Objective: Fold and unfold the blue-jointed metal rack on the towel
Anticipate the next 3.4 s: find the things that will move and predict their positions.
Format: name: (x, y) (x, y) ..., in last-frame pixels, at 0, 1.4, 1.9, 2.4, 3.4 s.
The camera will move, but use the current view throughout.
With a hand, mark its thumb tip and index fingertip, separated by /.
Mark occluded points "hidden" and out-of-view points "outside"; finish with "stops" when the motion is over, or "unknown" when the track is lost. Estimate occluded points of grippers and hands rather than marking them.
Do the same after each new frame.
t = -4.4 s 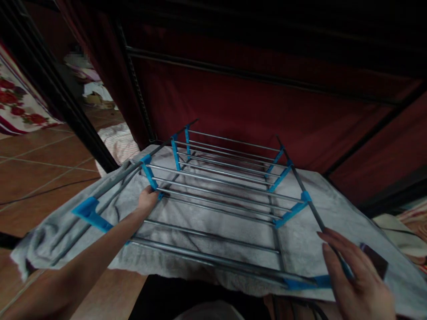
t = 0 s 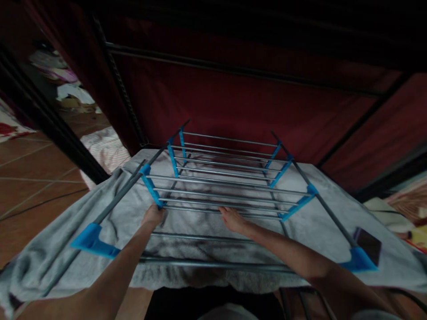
metal rack with blue joints: (225, 197) hidden (219, 184) (221, 194) (230, 201)

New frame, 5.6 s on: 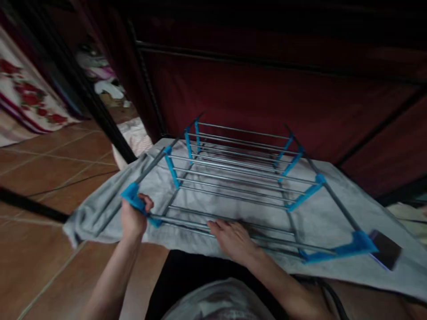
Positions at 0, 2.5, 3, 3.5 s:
metal rack with blue joints: (237, 185) (237, 169) (235, 169) (231, 179)
right hand: (218, 234)/(207, 228) (231, 231)/(232, 229) (230, 231)/(231, 228) (248, 228)/(240, 223)

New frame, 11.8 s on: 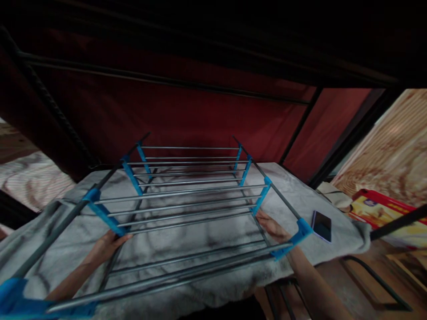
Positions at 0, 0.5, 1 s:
left hand: (132, 232)/(119, 239) (121, 241)/(121, 239) unknown
right hand: (257, 217)/(253, 214) (289, 263)/(284, 250) (239, 284)/(231, 269)

